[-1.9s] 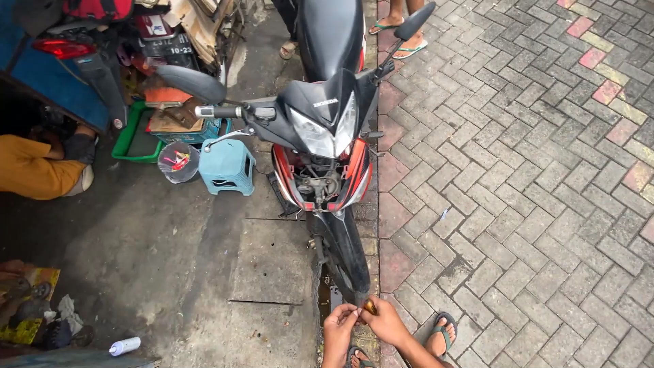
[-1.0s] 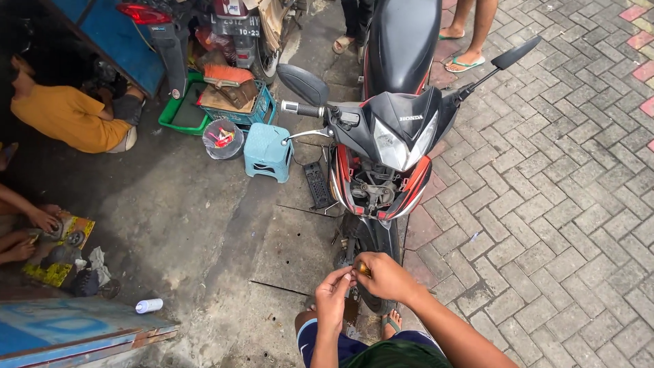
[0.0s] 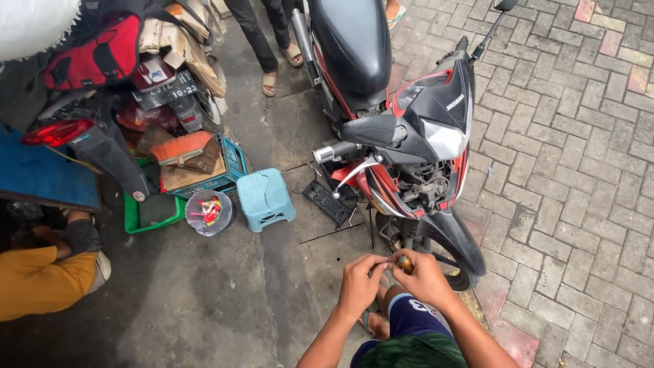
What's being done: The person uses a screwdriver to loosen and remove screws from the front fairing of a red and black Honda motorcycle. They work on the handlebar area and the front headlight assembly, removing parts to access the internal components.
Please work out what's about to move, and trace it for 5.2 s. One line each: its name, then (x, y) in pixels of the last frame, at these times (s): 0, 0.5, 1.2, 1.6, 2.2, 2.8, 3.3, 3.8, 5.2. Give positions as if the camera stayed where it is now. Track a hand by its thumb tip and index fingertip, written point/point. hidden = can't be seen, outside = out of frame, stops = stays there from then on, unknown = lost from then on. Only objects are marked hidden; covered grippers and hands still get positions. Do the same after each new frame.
screwdriver with amber handle: (405, 264) (394, 212) (402, 200) (423, 162) (405, 125) (398, 126) stops
left hand: (385, 265)/(390, 260) (371, 209)/(375, 208) (367, 191)/(370, 187) (357, 164)/(359, 157) (396, 139)/(386, 118) stops
right hand: (392, 265)/(392, 262) (381, 213)/(379, 211) (389, 196)/(390, 192) (407, 162)/(407, 157) (405, 132)/(411, 130) (399, 135)/(404, 127) stops

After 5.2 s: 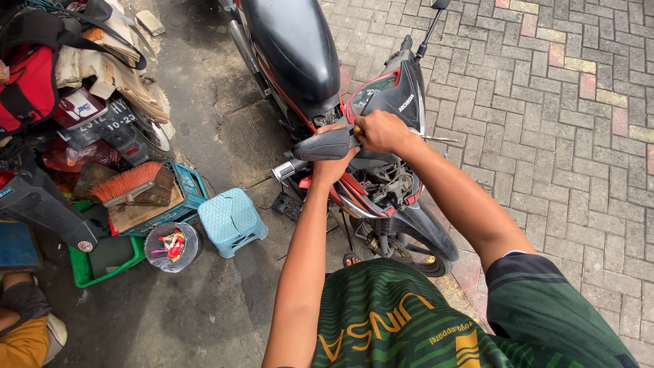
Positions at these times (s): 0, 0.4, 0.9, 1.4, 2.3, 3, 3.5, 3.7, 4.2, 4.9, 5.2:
screwdriver with amber handle: (357, 130) (356, 129) (357, 129) (356, 130) (364, 108) (394, 51) (383, 49) (372, 51) (356, 74) (358, 79) (358, 82)
left hand: (358, 147)/(345, 127) (360, 146)/(343, 127) (358, 142)/(345, 129) (358, 148)/(345, 129) (357, 149)/(344, 130) (354, 149)/(346, 127) (351, 149)/(343, 128) stops
right hand: (359, 137)/(363, 131) (360, 135)/(362, 129) (359, 136)/(362, 130) (359, 136)/(364, 131) (354, 114)/(363, 114) (383, 24)/(385, 45) (370, 27)/(369, 46) (357, 32)/(356, 45) (360, 46)/(344, 35) (368, 62)/(348, 39) (357, 60)/(356, 34)

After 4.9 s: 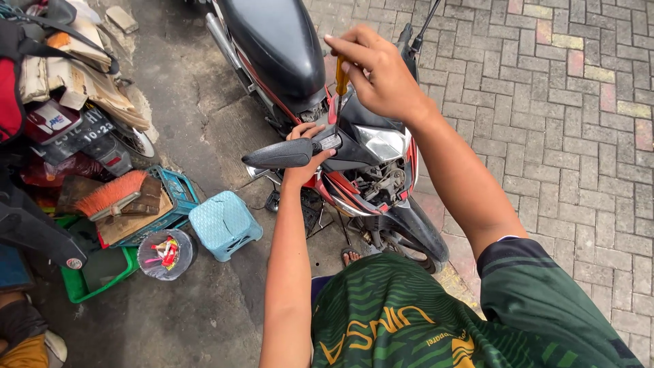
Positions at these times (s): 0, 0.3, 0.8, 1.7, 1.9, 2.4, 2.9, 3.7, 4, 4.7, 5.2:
screwdriver with amber handle: (341, 82) (342, 84) (344, 79) (342, 73) (351, 79) (349, 83) (350, 80) (356, 82) (355, 84) (351, 72) (349, 81)
right hand: (350, 62)/(326, 38) (339, 60)/(335, 31) (348, 62)/(329, 39) (347, 74)/(329, 48) (331, 78)/(343, 35) (337, 66)/(341, 42) (344, 55)/(342, 37) (366, 63)/(345, 27) (340, 62)/(343, 39) (345, 75)/(335, 27) (349, 71)/(337, 40)

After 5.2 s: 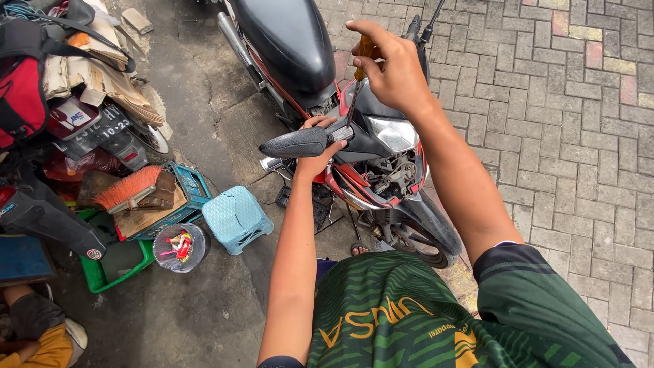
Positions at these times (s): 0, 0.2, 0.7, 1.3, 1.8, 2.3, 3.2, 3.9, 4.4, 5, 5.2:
screwdriver with amber handle: (361, 68) (358, 68) (359, 69) (361, 69) (359, 68) (354, 58) (366, 56) (361, 70) (360, 69) (393, 122) (420, 194)
right hand: (361, 58)/(350, 27) (355, 58)/(348, 26) (367, 56)/(347, 24) (359, 54)/(355, 31) (359, 56)/(354, 30) (343, 65)/(345, 24) (364, 26)/(352, 38) (377, 27)/(362, 40) (370, 34)/(359, 41) (379, 121)/(382, 122) (407, 195)/(413, 196)

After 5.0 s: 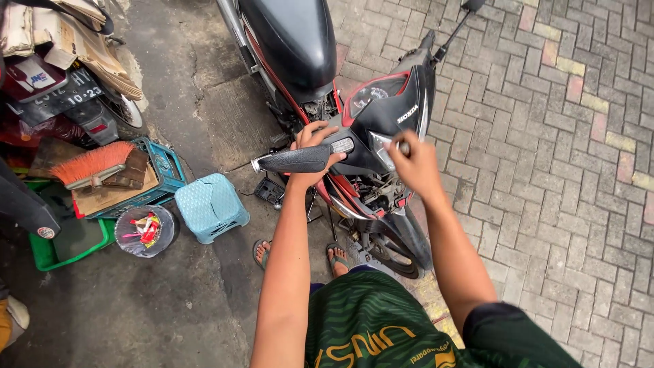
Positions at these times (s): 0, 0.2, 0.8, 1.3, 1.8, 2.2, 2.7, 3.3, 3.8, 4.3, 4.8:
screwdriver with amber handle: (402, 148) (413, 216) (410, 250) (406, 298) outside outside (612, 269) (600, 172) (597, 9) outside outside
left hand: (346, 154)/(337, 130) (343, 150)/(333, 126) (338, 152)/(316, 131) (301, 350)/(279, 344) (310, 348)/(341, 351) (367, 315)/(374, 312) (556, 280)/(556, 273) (527, 209)/(531, 206) (490, 87)/(488, 107) (484, 68)/(499, 67) (454, 93)/(440, 103)
right hand: (387, 144)/(390, 146) (400, 217)/(405, 218) (402, 251)/(403, 250) (401, 302)/(406, 301) outside outside (633, 264)/(630, 260) (629, 164)/(626, 159) (604, 2)/(593, 4) outside outside

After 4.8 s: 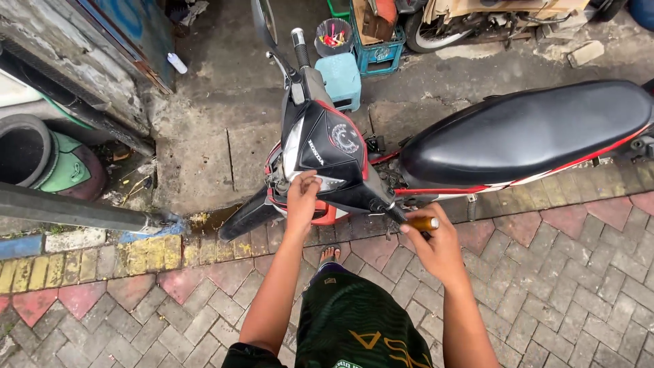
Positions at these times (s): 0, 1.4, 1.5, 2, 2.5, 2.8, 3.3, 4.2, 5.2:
screwdriver with amber handle: (415, 223) (419, 220) (412, 219) (457, 215) (492, 255) (473, 253) (460, 240) (295, 247) (247, 239)
left hand: (317, 182)/(315, 172) (340, 132)/(335, 143) (339, 131)/(331, 141) (331, 131)/(332, 142) (333, 129)/(336, 140) (308, 151)/(317, 143) (275, 233)/(280, 233) (263, 206)/(268, 204) (260, 197)/(264, 198)
right hand: (404, 224)/(407, 214) (441, 214)/(429, 215) (435, 214)/(419, 213) (488, 216)/(468, 213) (519, 260)/(503, 256) (496, 255)/(483, 252) (476, 241)/(467, 238) (295, 249)/(298, 244) (240, 243)/(235, 237)

